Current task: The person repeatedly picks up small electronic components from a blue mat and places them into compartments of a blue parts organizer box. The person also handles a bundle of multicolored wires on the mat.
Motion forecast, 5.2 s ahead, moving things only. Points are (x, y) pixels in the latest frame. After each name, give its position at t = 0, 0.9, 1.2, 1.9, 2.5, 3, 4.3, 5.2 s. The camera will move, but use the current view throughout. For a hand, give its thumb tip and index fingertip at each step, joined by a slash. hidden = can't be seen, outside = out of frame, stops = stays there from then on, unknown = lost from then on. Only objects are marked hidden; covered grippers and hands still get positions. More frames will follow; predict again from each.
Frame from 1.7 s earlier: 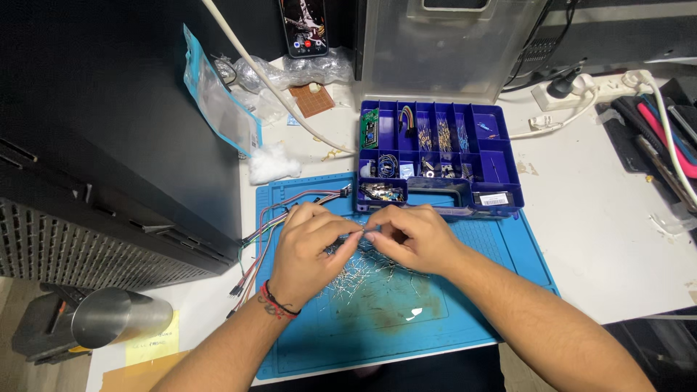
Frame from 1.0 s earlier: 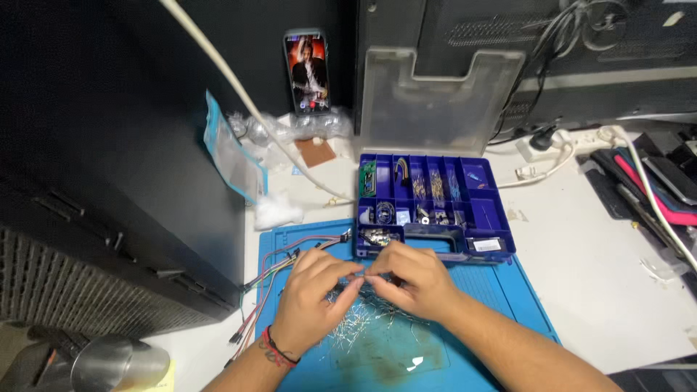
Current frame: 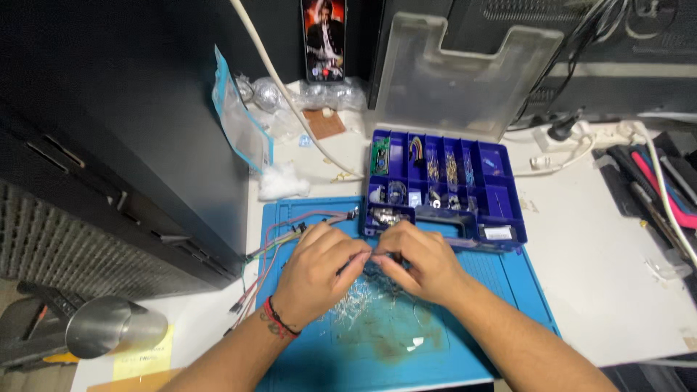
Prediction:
right hand: (376, 258)/(380, 251) (377, 259)/(380, 256) (380, 254)/(382, 254) (380, 250)/(383, 254) (377, 250)/(375, 249) (370, 257)/(374, 256) (384, 245)/(380, 249) (446, 171)/(449, 164)

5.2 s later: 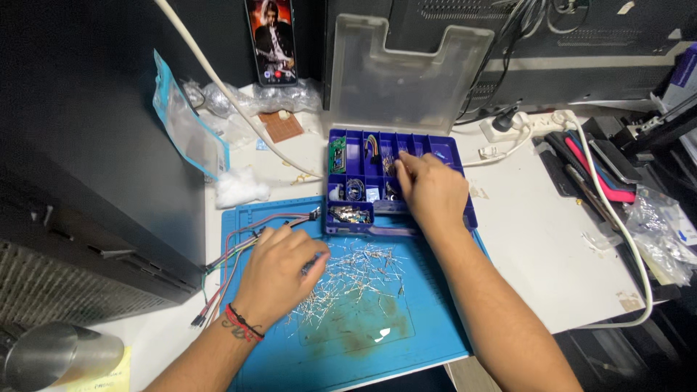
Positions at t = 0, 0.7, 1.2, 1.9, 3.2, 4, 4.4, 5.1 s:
left hand: (325, 256)/(326, 251) (323, 273)/(316, 272) (320, 249)/(316, 253) (317, 245)/(313, 251) (325, 252)/(325, 255) (326, 253)/(324, 249) (323, 254)/(318, 255) (328, 256)/(328, 252)
right hand: (399, 165)/(401, 159) (339, 252)/(331, 242) (345, 265)/(343, 252) (341, 253)/(337, 248) (341, 248)/(339, 250) (338, 253)/(337, 252) (332, 255)/(334, 248) (342, 250)/(340, 246)

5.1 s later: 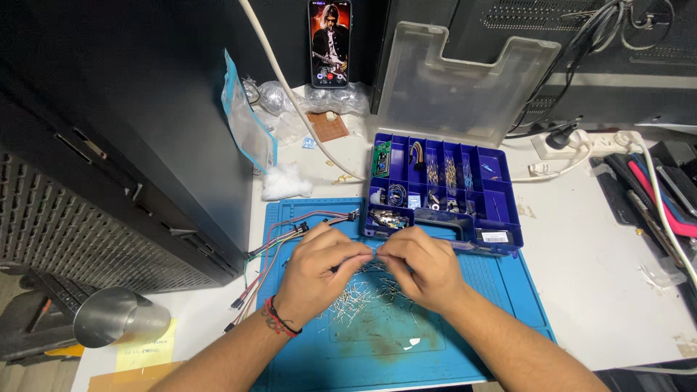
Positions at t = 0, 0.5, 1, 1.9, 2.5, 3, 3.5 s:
small resistor with wire leads: (375, 254) (374, 250) (373, 253) (374, 252) (374, 255) (377, 252) (399, 235)
left hand: (369, 257)/(369, 254) (365, 252)/(370, 248) (367, 253)/(370, 252) (366, 253)/(370, 251) (369, 256)/(372, 253) (364, 254)/(368, 250) (353, 237)/(355, 235)
right hand: (382, 254)/(382, 249) (381, 246)/(380, 243) (378, 250)/(375, 248) (379, 249)/(375, 251) (378, 252)/(377, 255) (382, 250)/(382, 249) (404, 232)/(408, 237)

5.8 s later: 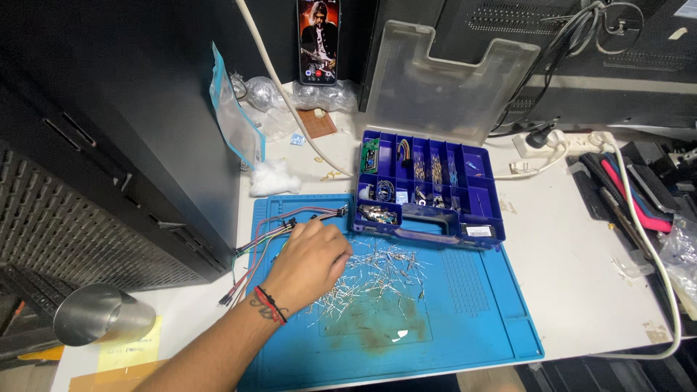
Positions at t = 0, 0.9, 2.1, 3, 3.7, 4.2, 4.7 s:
small resistor with wire leads: hidden (364, 239) (365, 246) (368, 248) (367, 248) (368, 250) (370, 253)
left hand: (345, 255)/(342, 256) (353, 241)/(359, 238) (358, 247)/(358, 241) (362, 249)/(369, 246) (359, 248)/(369, 244) (359, 248)/(367, 246) (365, 252)/(370, 247)
right hand: (459, 377)/(472, 388) (370, 243)/(370, 236) (371, 245)/(370, 245) (372, 247)/(372, 248) (372, 247)/(372, 247) (370, 249)/(371, 249) (370, 249)/(370, 253)

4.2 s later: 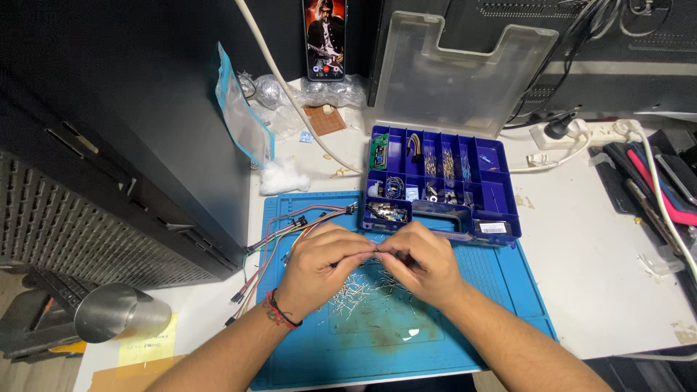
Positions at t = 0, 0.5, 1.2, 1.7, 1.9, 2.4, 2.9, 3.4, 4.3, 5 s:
small resistor with wire leads: (377, 252) (379, 254) (377, 250) (373, 250) (373, 249) (373, 249) (374, 250) (375, 247) (375, 246) (458, 166)
right hand: (379, 250)/(380, 250) (378, 250)/(379, 254) (378, 249)/(379, 251) (377, 249)/(375, 249) (378, 248)/(377, 248) (380, 247)/(377, 249) (379, 246)/(378, 247) (382, 244)/(380, 245) (380, 244)/(381, 244) (462, 169)/(467, 161)

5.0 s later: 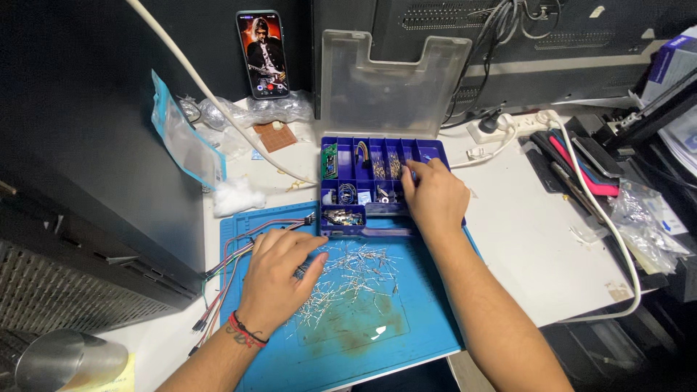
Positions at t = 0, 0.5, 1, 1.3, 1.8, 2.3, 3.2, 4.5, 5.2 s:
left hand: (325, 257)/(326, 242) (317, 253)/(328, 242) (310, 253)/(325, 243) (321, 262)/(335, 252) (325, 265)/(334, 256) (336, 276)/(337, 265) (320, 260)/(323, 255) (310, 252)/(316, 244) (319, 253)/(322, 236)
right hand: (406, 169)/(411, 161) (392, 184)/(392, 168) (372, 262)/(370, 258) (373, 264)/(366, 255) (372, 261)/(370, 258) (348, 270)/(343, 262) (361, 260)/(362, 263) (339, 250)/(339, 250) (421, 155)/(424, 141)

